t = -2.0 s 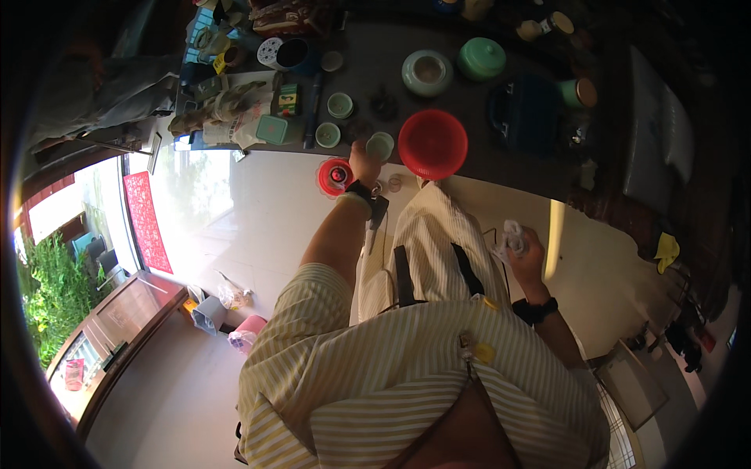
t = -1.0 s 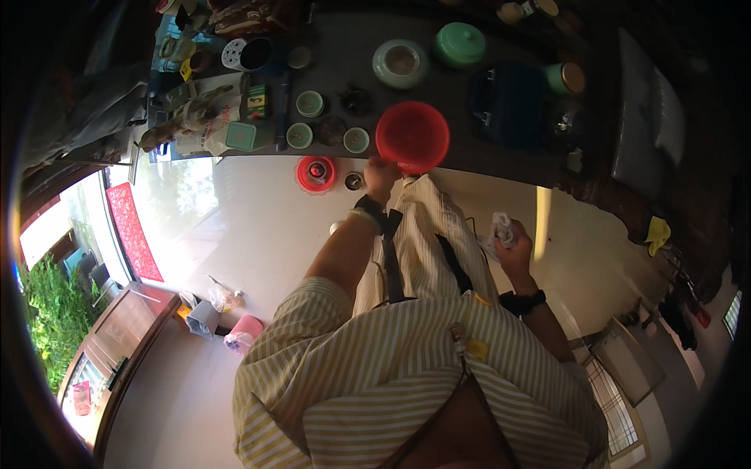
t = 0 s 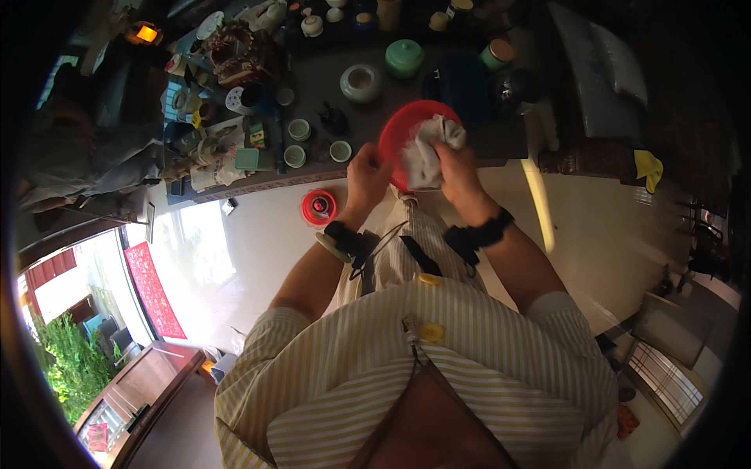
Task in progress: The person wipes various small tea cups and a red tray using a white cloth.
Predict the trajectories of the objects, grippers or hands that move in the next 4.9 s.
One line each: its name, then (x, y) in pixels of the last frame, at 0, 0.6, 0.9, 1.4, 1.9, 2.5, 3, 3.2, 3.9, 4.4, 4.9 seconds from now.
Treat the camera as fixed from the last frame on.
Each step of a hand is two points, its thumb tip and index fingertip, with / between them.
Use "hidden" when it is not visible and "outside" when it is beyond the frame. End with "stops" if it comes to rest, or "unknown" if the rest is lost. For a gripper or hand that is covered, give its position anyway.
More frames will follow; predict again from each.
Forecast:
red round tray: (417, 141) (414, 146) (434, 138) (413, 150) (377, 125) (394, 171) (380, 146) (365, 140) (379, 153) (382, 142) (390, 168)
white cloth: (428, 149) (476, 139) (448, 140) (415, 160) (424, 206) (414, 117) (384, 187) (423, 135) (422, 142) (406, 169) (487, 161)
left hand: (389, 164)/(386, 160) (382, 158)/(374, 161) (389, 150)/(382, 152) (372, 142)/(361, 148) (323, 145)/(314, 156) (339, 151)/(330, 154) (328, 160)/(320, 169) (319, 158)/(311, 168) (338, 159)/(329, 170) (340, 143)/(338, 139) (373, 157)/(374, 166)
right hand: (432, 136)/(430, 130) (422, 166)/(409, 147) (432, 149)/(442, 124) (415, 175)/(402, 161) (429, 190)/(415, 174) (405, 143)/(395, 137) (389, 174)/(390, 164) (423, 153)/(421, 135) (424, 160)/(423, 144) (415, 196)/(402, 180) (476, 154)/(472, 136)

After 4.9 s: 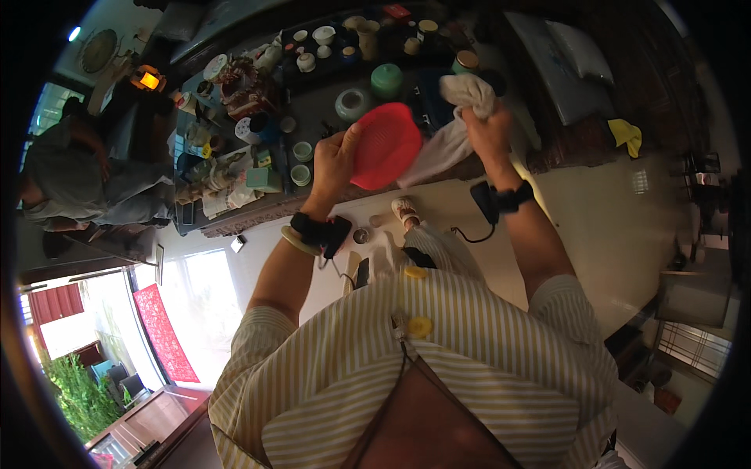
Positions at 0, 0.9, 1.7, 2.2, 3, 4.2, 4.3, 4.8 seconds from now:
red round tray: (385, 147) (401, 158) (397, 157) (397, 142) stops
white cloth: (459, 117) (403, 126) (499, 194) (476, 201) (465, 198) (452, 192) (450, 193) (461, 187)
small green tea cup: (300, 175) (300, 175) (300, 175) (300, 175) (300, 175) (301, 177) (309, 173) (341, 161)
left hand: (369, 130)/(371, 145) (388, 140)/(391, 143) (391, 188)/(395, 183) (350, 171)/(350, 162) (404, 147)/(408, 137) (309, 181)/(297, 170) (331, 174)/(322, 159) (391, 151)/(390, 140)
right hand: (449, 114)/(442, 100) (422, 139)/(419, 123) (510, 181)/(496, 178) (485, 183)/(472, 187) (471, 182)/(461, 188) (456, 175)/(445, 184) (457, 173)/(447, 181) (467, 170)/(457, 178)

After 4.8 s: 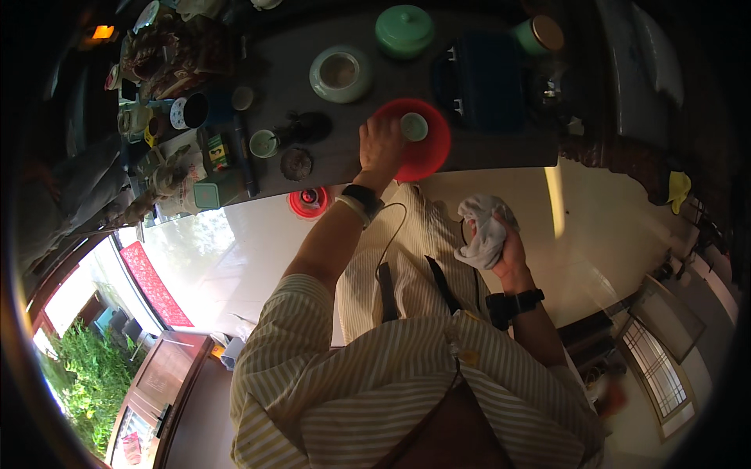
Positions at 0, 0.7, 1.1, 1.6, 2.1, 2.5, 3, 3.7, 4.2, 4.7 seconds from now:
small green tea cup: (320, 159) (396, 143) (396, 141) (388, 140) stops
small green tea cup: (264, 143) (264, 143) (264, 143) (264, 143) (317, 142) (362, 143) (417, 147) stops
dark round coaster: (296, 163) (296, 163) (296, 163) (296, 163) (296, 163) (296, 163) (296, 163) (296, 163) (299, 159) (318, 168)
left hand: (396, 140)/(396, 124) (407, 148)/(402, 128) (410, 151)/(403, 124) (343, 178)/(327, 160) (279, 145)/(265, 128) (354, 190)/(354, 171) (427, 163)/(432, 150) (389, 177)/(389, 159) (312, 170)/(284, 149) (329, 181)/(297, 155)
right hand: (499, 212)/(481, 210) (501, 211)/(484, 208) (506, 214)/(490, 210) (507, 212)/(491, 208) (506, 217)/(489, 214) (503, 218)/(486, 214) (509, 224)/(494, 220) (504, 220)/(488, 215) (499, 219)/(482, 215) (477, 220)/(464, 214)

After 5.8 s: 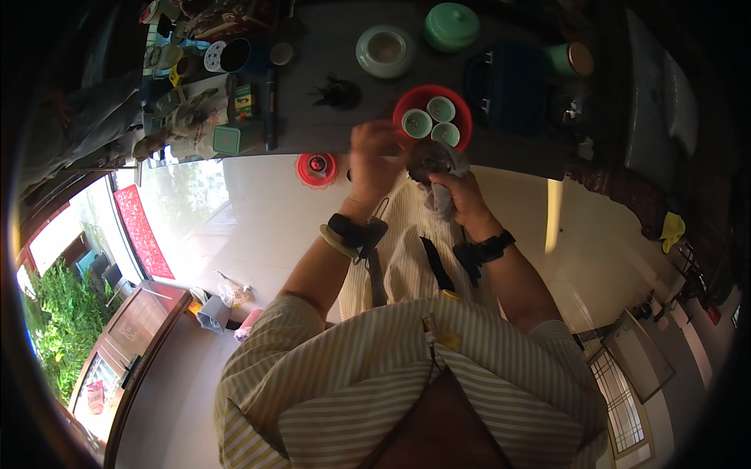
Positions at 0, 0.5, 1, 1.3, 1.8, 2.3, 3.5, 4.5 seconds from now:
white cloth: (444, 188) (445, 193) (435, 204) (440, 196) (389, 246) (386, 247) (400, 209) (394, 217)
dark round coaster: (429, 162) (434, 165) (423, 170) (384, 168) (316, 161) (325, 187) (353, 231) (336, 197)
left hand: (400, 146)/(399, 140) (337, 122)/(332, 116) (408, 165)/(412, 153) (380, 167)/(386, 155) (308, 170)/(301, 153) (317, 193)/(314, 173) (349, 226)/(360, 183) (328, 197)/(318, 182)
right hand: (434, 178)/(431, 163) (442, 180)/(436, 157) (429, 187)/(424, 165) (438, 188)/(439, 170) (395, 237)/(386, 217) (366, 240)/(356, 201) (382, 211)/(388, 186) (400, 211)/(399, 195)

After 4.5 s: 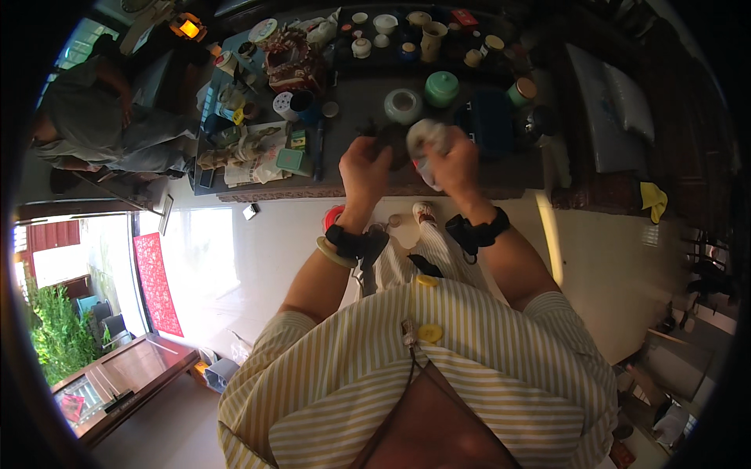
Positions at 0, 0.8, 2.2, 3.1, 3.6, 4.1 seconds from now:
white cloth: (427, 147) (403, 151) (485, 224) (511, 253) (483, 224) (194, 302)
dark round coaster: (392, 148) (383, 157) (400, 188) (426, 178) hidden hidden
left hand: (387, 150)/(380, 145) (382, 150)/(377, 145) (394, 186)/(393, 182) (423, 174)/(418, 181) (356, 213)/(354, 216) (177, 310)/(174, 290)
right hand: (430, 140)/(428, 133) (404, 175)/(400, 150) (482, 226)/(486, 217) (510, 251)/(512, 243) (482, 226)/(480, 216) (227, 302)/(204, 299)

